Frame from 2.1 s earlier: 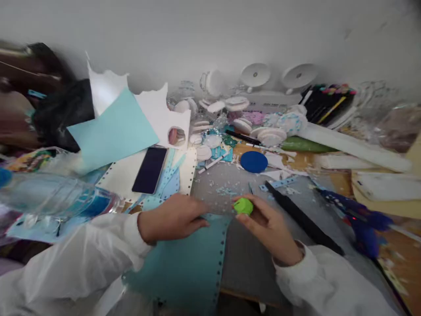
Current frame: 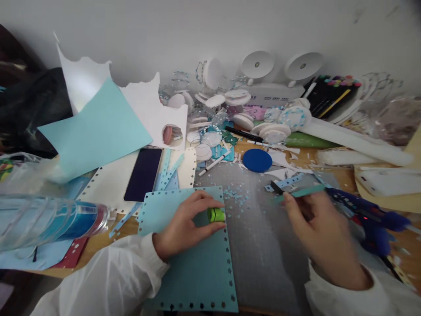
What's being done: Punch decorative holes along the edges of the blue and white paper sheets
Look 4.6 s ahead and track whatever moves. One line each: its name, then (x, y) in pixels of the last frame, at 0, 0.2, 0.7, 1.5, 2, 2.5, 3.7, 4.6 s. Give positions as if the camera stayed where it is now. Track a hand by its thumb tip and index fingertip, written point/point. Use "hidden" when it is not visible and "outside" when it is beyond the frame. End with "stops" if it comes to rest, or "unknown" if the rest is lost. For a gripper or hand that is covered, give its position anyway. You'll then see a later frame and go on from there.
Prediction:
small green craft punch: (216, 215) (211, 215) (218, 216) (225, 237) (231, 262) (234, 261) (228, 251) (245, 273)
teal tweezers: (301, 193) (298, 207) (266, 220) (283, 220) (318, 296) (365, 310) (394, 279) (266, 209)
left hand: (224, 225)/(226, 207) (216, 219)/(224, 206) (220, 227)/(229, 205) (228, 254)/(240, 230) (241, 289)/(247, 248) (240, 285)/(248, 248) (240, 270)/(239, 239) (259, 310)/(247, 298)
right hand: (282, 196)/(288, 198) (285, 206)/(290, 207) (262, 221)/(257, 220) (290, 214)/(284, 215) (303, 275)/(307, 284) (307, 285)/(321, 293) (314, 253)/(327, 259) (242, 286)/(262, 290)

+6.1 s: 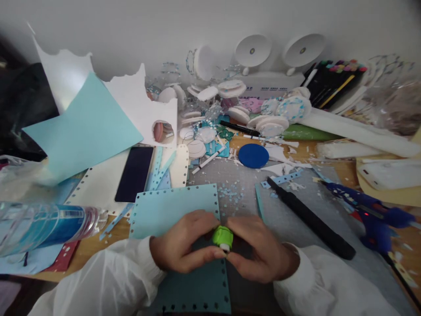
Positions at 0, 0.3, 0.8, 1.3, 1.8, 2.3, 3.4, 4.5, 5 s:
small green craft punch: (223, 238) (223, 248) (225, 252) (225, 251) (229, 261) (225, 269) (221, 231) (227, 286) (227, 288)
left hand: (224, 257)/(217, 244) (222, 268)/(224, 250) (226, 273)/(221, 258) (228, 289)/(218, 253) outside/(219, 250) outside/(207, 261) (224, 251)/(225, 226) outside/(232, 307) outside/(240, 304)
right hand: (226, 254)/(238, 250) (223, 264)/(243, 260) (227, 265)/(245, 266) (219, 272)/(239, 261) (214, 279)/(234, 269) (212, 288)/(232, 282) (223, 244)/(222, 224) (247, 310)/(223, 269) (244, 312)/(217, 271)

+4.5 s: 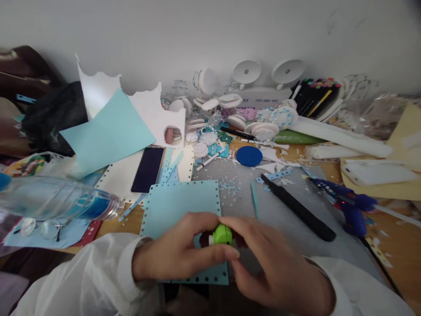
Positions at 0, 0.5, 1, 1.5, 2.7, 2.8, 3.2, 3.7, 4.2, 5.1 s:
small green craft punch: (222, 235) (223, 241) (225, 243) (225, 248) (203, 218) (204, 219) (202, 219) (205, 223) (209, 226) (213, 204)
teal tweezers: (255, 200) (255, 200) (255, 200) (255, 200) (247, 190) (247, 195) (248, 204) (244, 212) (243, 225) (254, 204)
left hand: (239, 254)/(226, 252) (238, 255)/(232, 254) (239, 265)/(239, 265) (235, 267)/(230, 263) (217, 220)/(212, 225) (216, 221)/(206, 226) (209, 224)/(199, 221) (211, 226)/(203, 224) (221, 231)/(206, 230) (222, 213)/(215, 218)
right hand: (237, 253)/(219, 222) (235, 260)/(216, 228) (230, 266)/(222, 233) (228, 266)/(218, 237) (246, 184)/(245, 191) (244, 190)/(245, 197) (246, 197)/(247, 207) (236, 209)/(235, 218) (228, 219)/(222, 222) (236, 204)/(234, 204)

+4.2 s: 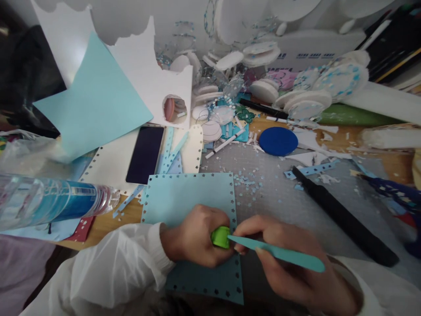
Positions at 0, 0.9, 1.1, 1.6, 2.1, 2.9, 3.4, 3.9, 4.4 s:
small green craft punch: (221, 237) (231, 218) (231, 218) (232, 222) (233, 226) (234, 226) (247, 209) (274, 240) (262, 273)
teal tweezers: (276, 252) (306, 228) (316, 253) (315, 286) (311, 281) (314, 251) (324, 215) (415, 265) hidden
left hand: (239, 247)/(218, 243) (250, 241)/(233, 236) (246, 238)/(233, 233) (233, 215)/(242, 240) (242, 238)/(242, 252) (250, 271)/(240, 257) (241, 234)/(245, 228) (241, 269)/(272, 229) (270, 283)/(253, 257)
right hand: (255, 244)/(246, 251) (272, 227)/(271, 229) (268, 245)/(268, 240) (276, 261)/(261, 267) (267, 260)/(258, 272) (272, 235)/(270, 237) (289, 208)/(292, 207) (342, 242)/(341, 242) unknown

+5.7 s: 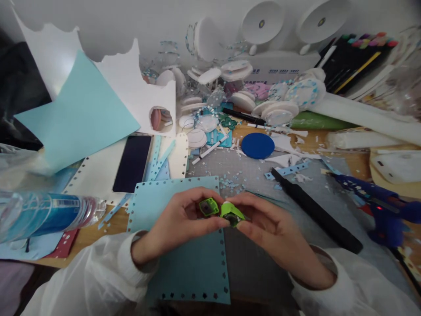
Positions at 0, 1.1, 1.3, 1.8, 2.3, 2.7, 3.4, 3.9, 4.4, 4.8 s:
small green craft punch: (230, 212) (229, 220) (229, 222) (230, 217) (244, 211) (261, 204) (250, 211) (254, 214) (247, 216) (252, 221)
left hand: (230, 224)/(224, 206) (231, 222)/(224, 219) (230, 225)/(225, 221) (230, 223)/(225, 217) (219, 211)/(234, 196) (218, 221)/(233, 188) (225, 234)/(236, 201) (225, 238)/(241, 209) (226, 233)/(229, 208) (226, 237)/(236, 205)
right hand: (236, 221)/(233, 201) (237, 223)/(234, 211) (239, 229)/(235, 214) (239, 227)/(235, 211) (251, 205)/(244, 199) (270, 202)/(258, 187) (259, 214)/(252, 195) (263, 214)/(253, 198) (254, 221)/(248, 202) (261, 222)/(253, 206)

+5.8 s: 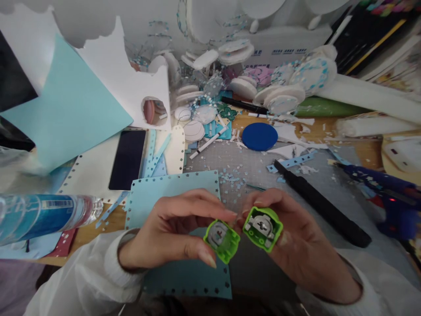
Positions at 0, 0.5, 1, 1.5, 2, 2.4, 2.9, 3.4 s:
small green craft punch: (262, 228) (251, 213) (241, 229) (238, 228) (238, 232) (239, 233) stops
left hand: (222, 260)/(240, 216) (220, 225)/(219, 202) (226, 249)/(233, 208) (228, 253)/(234, 210) (230, 255)/(240, 215) (230, 253)/(245, 222) (230, 253)/(248, 222) (232, 260)/(247, 225)
right hand: (274, 234)/(261, 207) (257, 221)/(259, 200) (248, 248)/(258, 226) (243, 246)/(256, 225) (243, 247)/(254, 231) (243, 247)/(252, 230) (243, 247)/(249, 230) (241, 251)/(248, 232)

